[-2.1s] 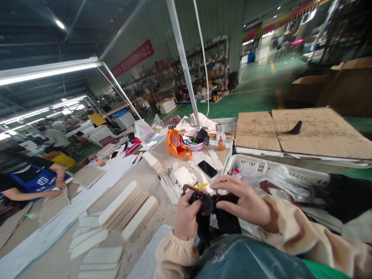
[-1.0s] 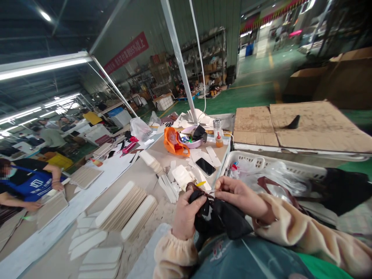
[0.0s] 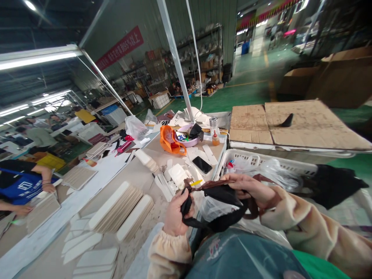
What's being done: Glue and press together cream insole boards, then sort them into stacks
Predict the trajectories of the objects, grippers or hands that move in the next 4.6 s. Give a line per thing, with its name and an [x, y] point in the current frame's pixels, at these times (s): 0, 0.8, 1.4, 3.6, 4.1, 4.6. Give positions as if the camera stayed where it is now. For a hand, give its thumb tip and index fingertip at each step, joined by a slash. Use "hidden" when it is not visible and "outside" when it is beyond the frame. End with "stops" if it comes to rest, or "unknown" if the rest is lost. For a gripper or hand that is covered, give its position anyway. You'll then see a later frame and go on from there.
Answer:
black fabric strip: [220, 220] [238, 207] [213, 203] [230, 204] [214, 211] [194, 232]
brown leather strip: [224, 184] [249, 180] [240, 176] [246, 194] [244, 186] [233, 207]
left hand: [190, 189]/[190, 194] [191, 184]/[194, 190] [194, 187]/[196, 194] [221, 201]/[224, 202] [199, 204]/[200, 211] [181, 226]/[181, 230]
right hand: [228, 185]/[220, 184] [250, 171]/[241, 170] [251, 171]/[242, 169] unknown

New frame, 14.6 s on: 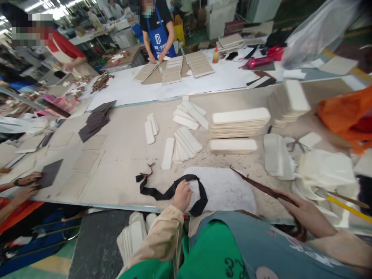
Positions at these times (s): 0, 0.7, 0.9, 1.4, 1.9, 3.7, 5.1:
black fabric strip: [173, 188] [176, 187] [175, 187] [174, 184] [183, 199] [225, 188] [277, 203]
brown leather strip: [273, 194] [247, 173] [244, 170] [234, 180] hidden [298, 185] [311, 209]
left hand: [190, 192]/[192, 193] [202, 199]/[203, 200] [203, 188]/[206, 187] [210, 174]/[210, 176] [240, 198]/[237, 200] [181, 181]/[188, 182] [268, 200]/[264, 169]
right hand: [279, 199]/[274, 192] [250, 177]/[248, 171] [248, 175]/[246, 174] [233, 182]/[231, 175] unknown

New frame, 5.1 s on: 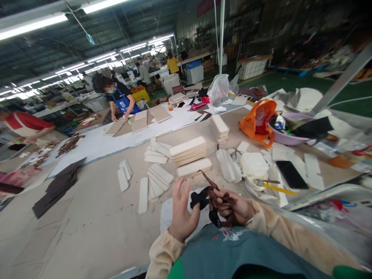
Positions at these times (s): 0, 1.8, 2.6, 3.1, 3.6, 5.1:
black fabric strip: [205, 203] [218, 197] [209, 201] [207, 201] [211, 192] hidden
brown leather strip: [221, 198] [232, 185] [233, 191] [219, 192] [224, 197] hidden
left hand: [199, 203]/[191, 182] [213, 205]/[214, 209] [201, 193]/[200, 195] [203, 191]/[204, 194] [205, 195]/[205, 202] unknown
right hand: [214, 191]/[218, 199] [222, 191]/[219, 199] [221, 175]/[217, 177] [209, 191]/[206, 190] [219, 181]/[225, 185] unknown

